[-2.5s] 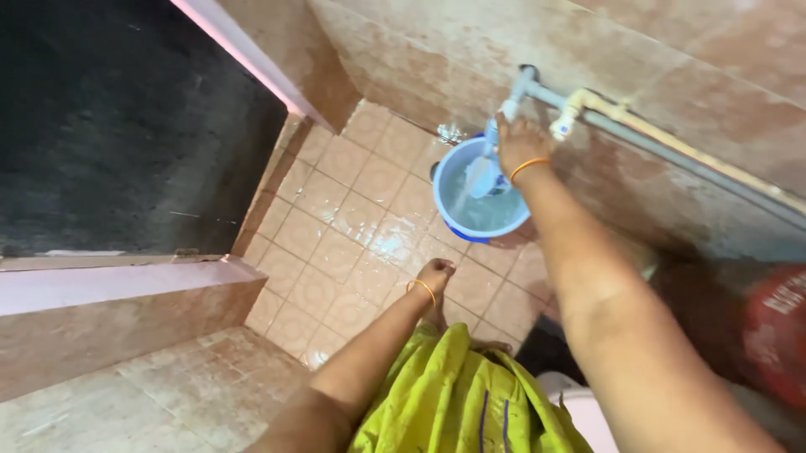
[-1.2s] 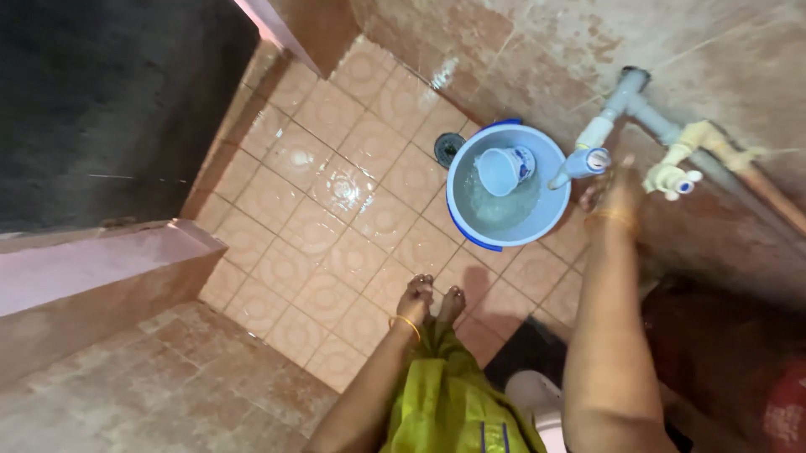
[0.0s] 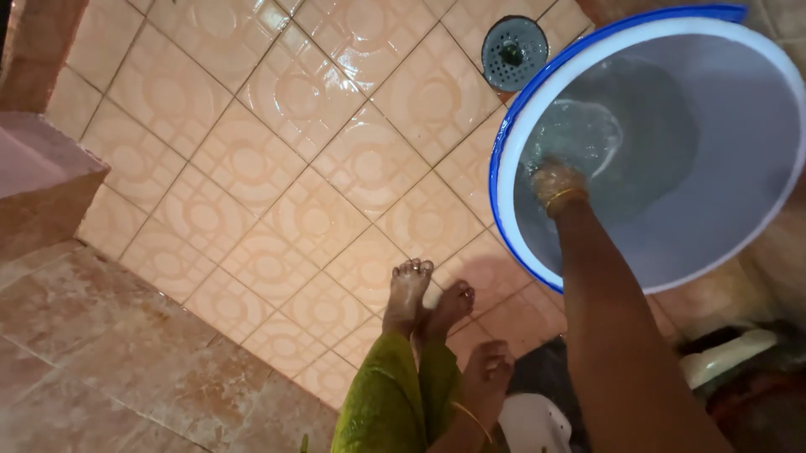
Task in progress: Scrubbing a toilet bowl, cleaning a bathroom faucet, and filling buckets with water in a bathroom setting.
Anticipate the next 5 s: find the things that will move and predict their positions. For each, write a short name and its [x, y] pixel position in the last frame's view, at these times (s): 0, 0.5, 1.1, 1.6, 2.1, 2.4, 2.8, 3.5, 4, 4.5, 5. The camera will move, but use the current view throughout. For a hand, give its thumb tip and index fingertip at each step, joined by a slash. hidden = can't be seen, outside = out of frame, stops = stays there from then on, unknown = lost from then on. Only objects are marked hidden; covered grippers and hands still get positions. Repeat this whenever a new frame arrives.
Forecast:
light blue plastic bucket: [645, 151] [645, 151] [645, 151] [597, 148] [572, 171] [594, 159] [595, 167] [586, 213] [631, 267] [642, 403] [722, 408]
light blue plastic mug: [577, 141] [638, 319] [570, 321] [567, 385] [649, 258] [500, 165] [492, 188] [752, 275] outside outside [614, 320]
left hand: [508, 363]/[503, 348] [475, 318]/[487, 323] [463, 319]/[456, 322] [508, 198]/[495, 196] [493, 237]/[476, 224] [487, 226]/[470, 214] [504, 237]/[490, 225] [503, 224]/[478, 214] [522, 282]/[497, 282] [510, 377]/[471, 356] [554, 388]/[509, 365]
right hand: [543, 185]/[543, 173] [660, 415]/[624, 366] [565, 364]/[567, 357] [518, 386]/[521, 378] [688, 289]/[677, 264] [525, 170]/[521, 160] [458, 192]/[462, 180] [787, 285]/[784, 299] outside outside [628, 317]/[617, 295]

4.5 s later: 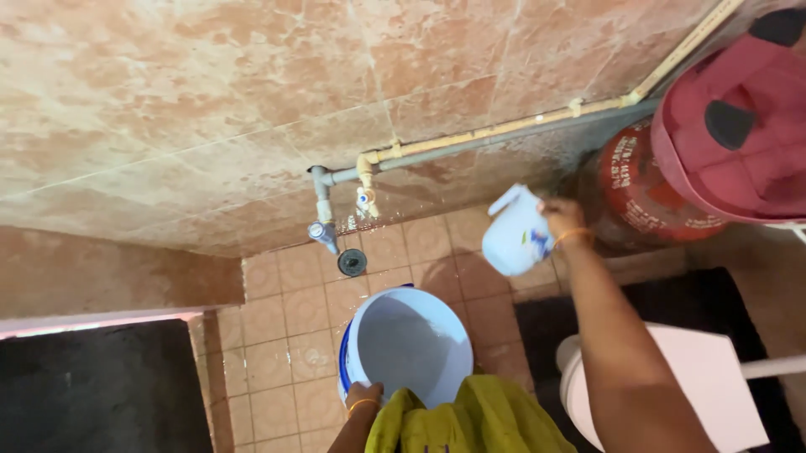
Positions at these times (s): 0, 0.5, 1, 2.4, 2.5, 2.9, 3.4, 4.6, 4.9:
light blue plastic bucket: [407, 349] [437, 320] [475, 304] [319, 421] [323, 408] [375, 376] [436, 353] outside outside
light blue plastic mug: [518, 234] [428, 331] [434, 327] [396, 258] [399, 284] [404, 381] [423, 339] [419, 328] [379, 268]
left hand: [382, 385]/[365, 388] [398, 375]/[378, 378] [419, 377]/[403, 377] [318, 447]/outside [328, 426]/[321, 435] [376, 408]/[368, 411] [406, 403]/[394, 403] outside outside
right hand: [537, 206]/[540, 209] [431, 325]/[428, 319] [442, 344]/[436, 339] [371, 230]/[365, 218] [375, 253]/[378, 240] [409, 352]/[406, 356] [439, 368]/[433, 365] [422, 322]/[417, 309] [371, 233]/[372, 228]

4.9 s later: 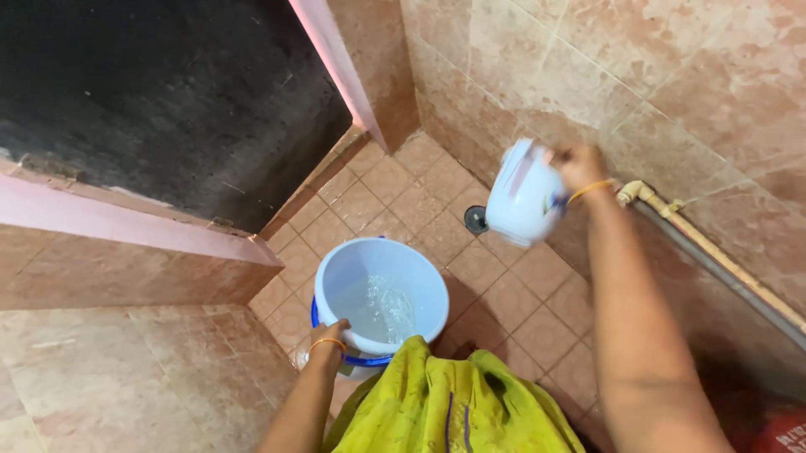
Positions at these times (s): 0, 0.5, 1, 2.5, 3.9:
light blue plastic bucket: [379, 302] [444, 290] [473, 273] outside outside
light blue plastic mug: [526, 195] [499, 254] [466, 296] outside outside
left hand: [348, 323]/[338, 324] [413, 305]/[403, 305] [442, 271]/[432, 276] [684, 432]/[652, 408] outside
right hand: [546, 156]/[549, 153] [522, 245]/[525, 233] [430, 317]/[438, 302] [602, 429]/[614, 419] outside

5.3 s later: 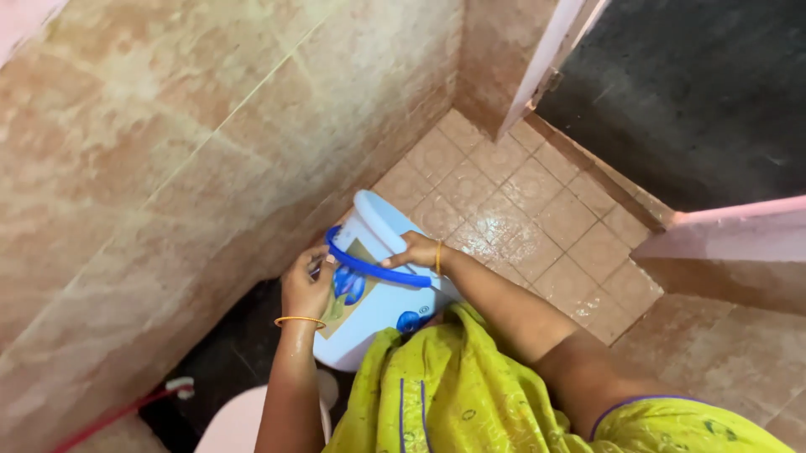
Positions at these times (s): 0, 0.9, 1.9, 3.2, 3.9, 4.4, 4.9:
light blue plastic bucket: [375, 287] [534, 194] [514, 441] [498, 441] outside stops
left hand: [332, 259]/[325, 249] [457, 204]/[458, 198] [420, 332]/[418, 322] unknown
right hand: [384, 267]/[380, 255] [530, 216]/[524, 210] [472, 400]/[468, 395] [480, 359]/[472, 366] outside outside outside

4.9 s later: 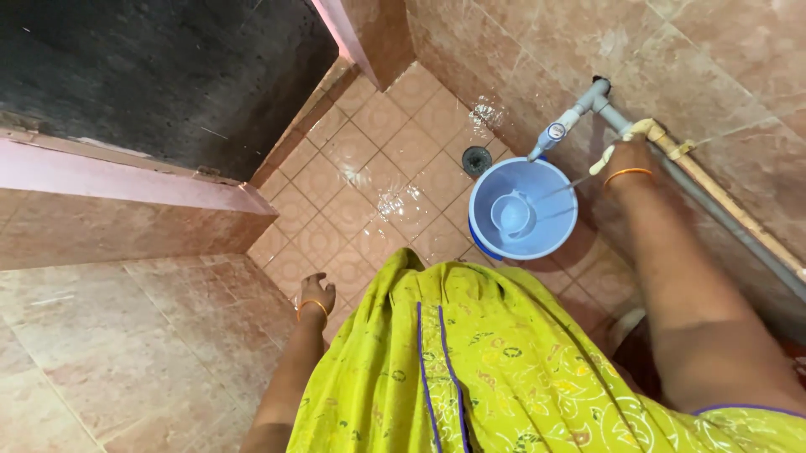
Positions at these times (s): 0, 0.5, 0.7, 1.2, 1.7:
cream tap knob: [616, 152] [641, 145] [639, 117] outside hidden
left hand: [332, 283]/[323, 273] [347, 298]/[337, 288] [346, 290]/[335, 283] [368, 319]/[356, 318] outside/[275, 446]
right hand: [608, 153]/[627, 144] [626, 150]/[641, 144] [627, 130]/[622, 114] [485, 32]/[481, 9] [243, 220]/[230, 218]

